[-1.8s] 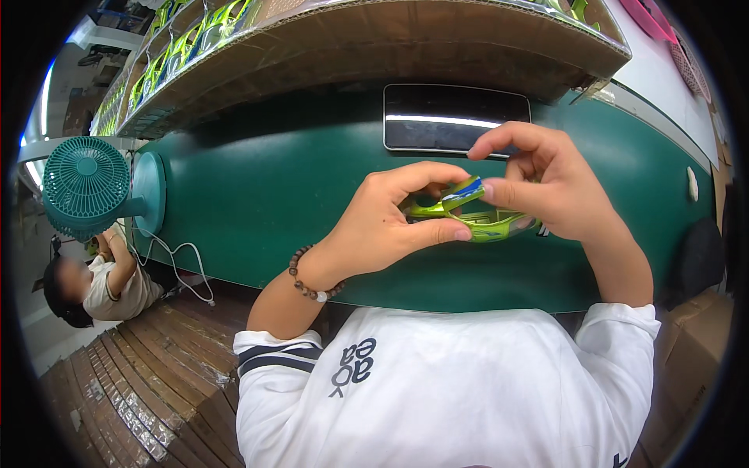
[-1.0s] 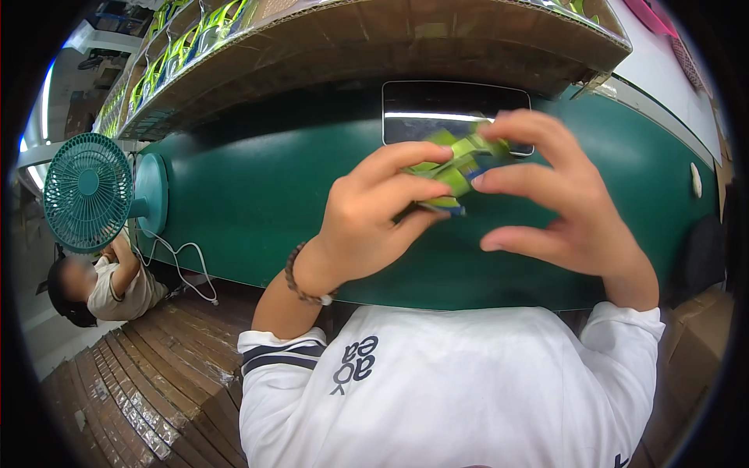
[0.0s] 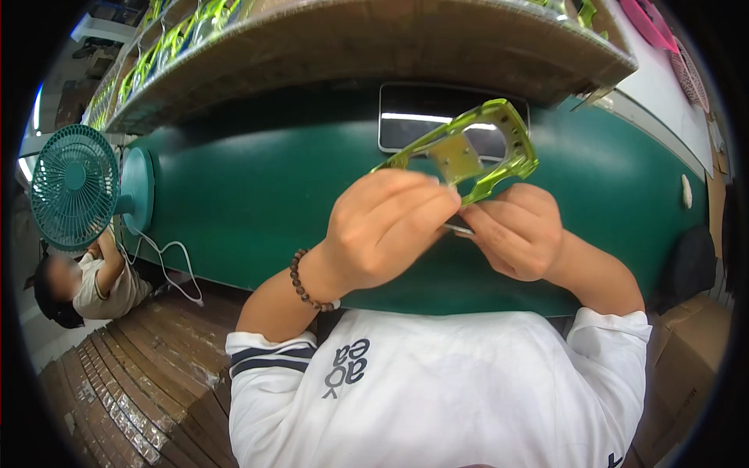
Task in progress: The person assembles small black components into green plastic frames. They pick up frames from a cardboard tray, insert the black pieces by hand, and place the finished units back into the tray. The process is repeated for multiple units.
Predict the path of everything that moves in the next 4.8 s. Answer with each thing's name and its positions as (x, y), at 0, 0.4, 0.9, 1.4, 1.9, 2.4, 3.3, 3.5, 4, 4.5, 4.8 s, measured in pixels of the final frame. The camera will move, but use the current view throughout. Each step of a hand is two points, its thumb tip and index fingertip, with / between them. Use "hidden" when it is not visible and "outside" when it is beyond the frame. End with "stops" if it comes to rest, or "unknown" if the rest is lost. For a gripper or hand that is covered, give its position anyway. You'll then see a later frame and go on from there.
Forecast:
green toy car shell: (459, 154) (450, 186) (461, 211) (456, 192) (474, 179) (473, 186) (453, 199) (456, 195) (478, 185) (462, 185) (462, 185)
small black plastic piece: hidden hidden (602, 11) (612, 27) (513, 175) (478, 184) hidden hidden hidden hidden hidden
small black plastic piece: hidden hidden hidden hidden hidden hidden outside outside (635, 90) (461, 176) (462, 168)
left hand: (435, 211)/(444, 193) (433, 221)/(415, 155) (440, 242)/(451, 178) (434, 232)/(442, 167) (456, 219)/(453, 156) (464, 223)/(460, 164) (434, 239)/(436, 176) (435, 234)/(439, 172) (457, 225)/(456, 161) stops
right hand: (476, 226)/(468, 208) (466, 241)/(476, 222) (610, 24)/(605, 16) (616, 32)/(616, 28) (533, 173)/(519, 156) (492, 183)/(485, 171) outside outside (632, 107)/(631, 88) (480, 180)/(473, 168) (479, 172)/(475, 167)

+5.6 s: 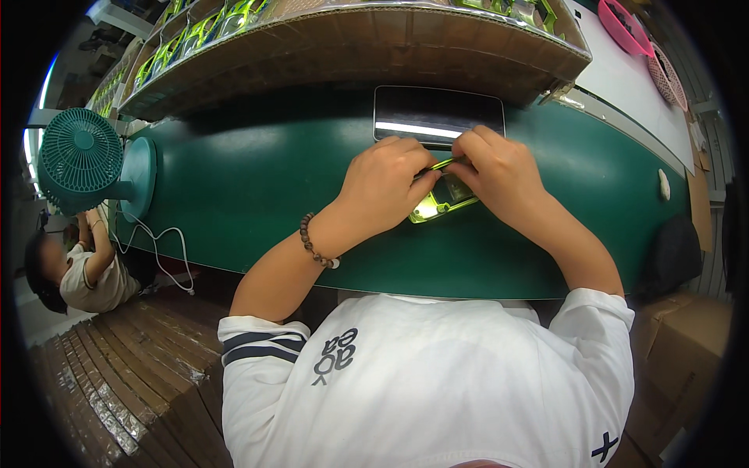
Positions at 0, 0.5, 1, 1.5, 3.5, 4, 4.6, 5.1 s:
green toy car shell: (445, 191) (449, 182) (457, 180) (459, 197) (459, 203) (450, 223) (360, 65) (290, 7)
left hand: (433, 176)/(428, 169) (433, 165)/(423, 164) (431, 167)/(432, 163) (443, 190)/(439, 168) (442, 240)/(435, 226) (428, 229)/(429, 179) (228, 83)/(313, 62) (278, 106)/(309, 94)
right hand: (456, 166)/(466, 158) (463, 167)/(463, 160) (459, 163)/(463, 158) (477, 188)/(467, 175) (473, 238)/(479, 227) (498, 245)/(520, 177) (360, 96)/(330, 27) (263, 17)/outside

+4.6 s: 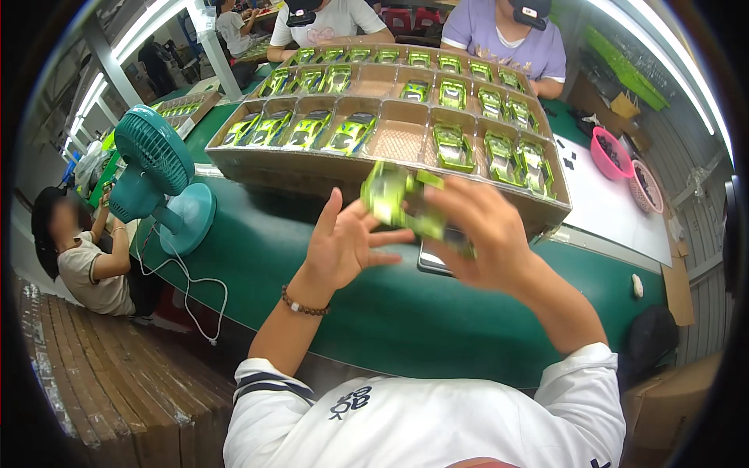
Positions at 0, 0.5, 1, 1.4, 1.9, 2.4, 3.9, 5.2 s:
green toy car shell: (415, 205) (361, 133) (361, 133) (361, 133) (361, 133) (361, 133) (361, 133) hidden
green toy car shell: (414, 90) (414, 90) (413, 83) (412, 77) (410, 67) (450, 305) (464, 289) (465, 280)
small black plastic piece: hidden hidden hidden hidden hidden hidden (542, 276) (461, 292)
left hand: (334, 191)/(390, 197) (360, 221)/(379, 219) (378, 229)/(387, 226) (384, 230)/(390, 229) (377, 231)/(382, 219) (442, 340)/(460, 275) (458, 310)/(447, 269) (450, 295)/(461, 277)
right hand: (431, 235)/(431, 191) (364, 148)/(381, 120) (403, 85)/(416, 83) (405, 91)/(411, 80) (410, 56)/(406, 66) (476, 287)/(456, 301) (547, 273)/(547, 261) (472, 284)/(464, 277)

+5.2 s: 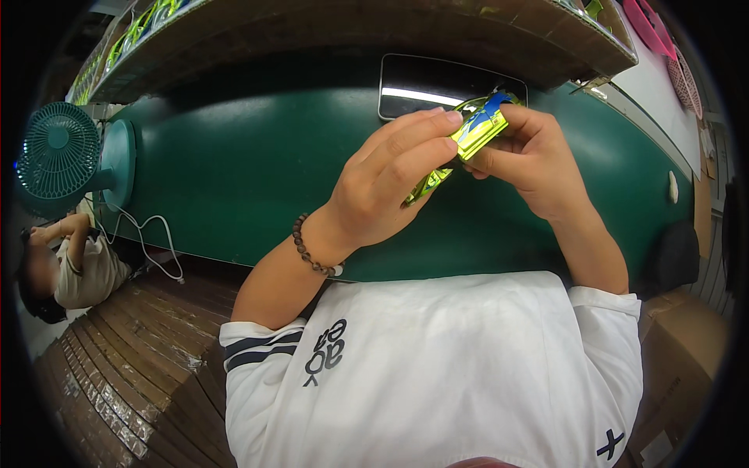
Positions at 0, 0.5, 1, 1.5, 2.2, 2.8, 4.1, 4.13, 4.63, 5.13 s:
green toy car shell: (462, 143) (457, 142) (460, 135) (467, 135) (461, 139) (456, 140) (477, 166) (477, 166) (475, 167) (475, 175)
small black plastic piece: (456, 161) (446, 163) (455, 145) (481, 130) (452, 148) (448, 148) hidden hidden hidden hidden
left hand: (439, 165)/(453, 144) (439, 165)/(450, 140) (443, 155)/(457, 129) (456, 154)/(465, 136) (442, 162)/(448, 127) (447, 167)/(453, 130) (454, 195)/(460, 178) (455, 196)/(461, 178) (450, 204)/(460, 184) (455, 208)/(463, 192)
right hand: (474, 150)/(461, 136) (465, 147)/(456, 133) (475, 128)/(472, 108) (488, 122)/(484, 108) (476, 131)/(479, 117) (464, 143)/(460, 128) (481, 198)/(490, 200) (480, 199)/(489, 201) (482, 200)/(490, 184) (485, 199)/(486, 169)

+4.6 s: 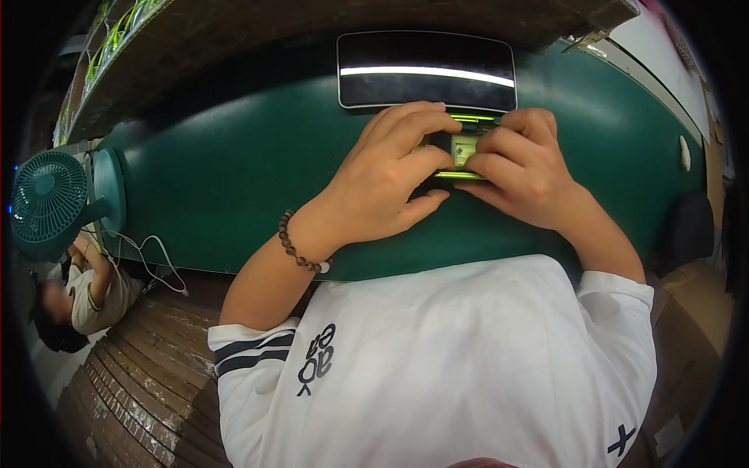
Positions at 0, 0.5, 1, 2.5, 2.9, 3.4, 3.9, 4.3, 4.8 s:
green toy car shell: (461, 146) (462, 155) (458, 151) (431, 139) (440, 132) (463, 113) (463, 115) (483, 158) (475, 195)
left hand: (437, 190)/(445, 168) (443, 195)/(450, 176) (435, 189)/(457, 174) (462, 172)/(468, 157) (467, 169)/(471, 157) (441, 165)/(440, 162) (430, 166)/(456, 135) (439, 177)/(457, 103) (422, 179)/(442, 153)
right hand: (474, 182)/(480, 165) (477, 181)/(472, 150) (476, 177)/(476, 152) (453, 204)/(457, 206) (448, 191)/(452, 188) (468, 169)/(479, 155) (471, 181)/(471, 168) (527, 170)/(520, 61) (513, 176)/(492, 93)

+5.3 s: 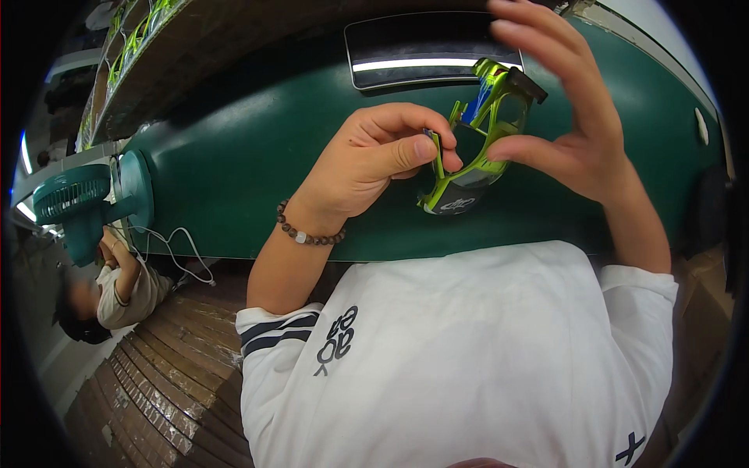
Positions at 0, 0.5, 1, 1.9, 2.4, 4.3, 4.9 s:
green toy car shell: (477, 140) (458, 218) (454, 174) (455, 123) (451, 149) (473, 167) (473, 142)
left hand: (427, 143)/(444, 139) (416, 178)/(445, 167) (413, 107)/(457, 98) (437, 213)/(396, 35) (448, 219)/(394, 109) (456, 209)/(450, 125) (477, 180)/(461, 115)
right hand: (502, 136)/(500, 28) (454, 190)/(418, 163) (470, 141)/(426, 87) (509, 179)/(502, 196) (502, 185)/(515, 192) unknown

